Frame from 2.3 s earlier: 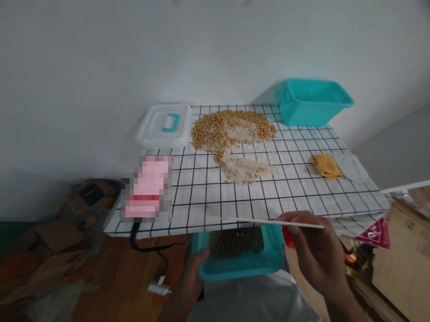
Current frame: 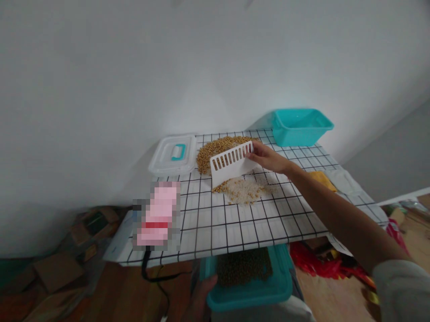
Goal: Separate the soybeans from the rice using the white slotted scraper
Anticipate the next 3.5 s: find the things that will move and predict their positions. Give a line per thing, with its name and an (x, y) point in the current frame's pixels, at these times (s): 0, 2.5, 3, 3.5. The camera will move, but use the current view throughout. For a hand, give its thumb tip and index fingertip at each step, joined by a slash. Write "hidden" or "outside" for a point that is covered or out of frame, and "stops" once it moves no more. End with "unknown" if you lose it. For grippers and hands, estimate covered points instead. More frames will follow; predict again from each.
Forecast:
white slotted scraper: hidden (248, 239) (271, 224) (263, 253)

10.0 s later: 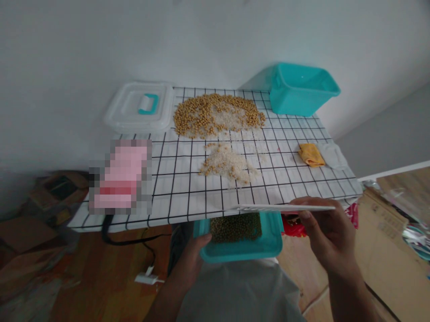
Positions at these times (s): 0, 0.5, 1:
white slotted scraper: (284, 208) (267, 187) (299, 173)
left hand: (210, 237)/(210, 238) (214, 245)/(209, 238) (212, 232)/(220, 227)
right hand: (300, 213)/(302, 206) (288, 194)/(289, 190) (318, 180)/(321, 175)

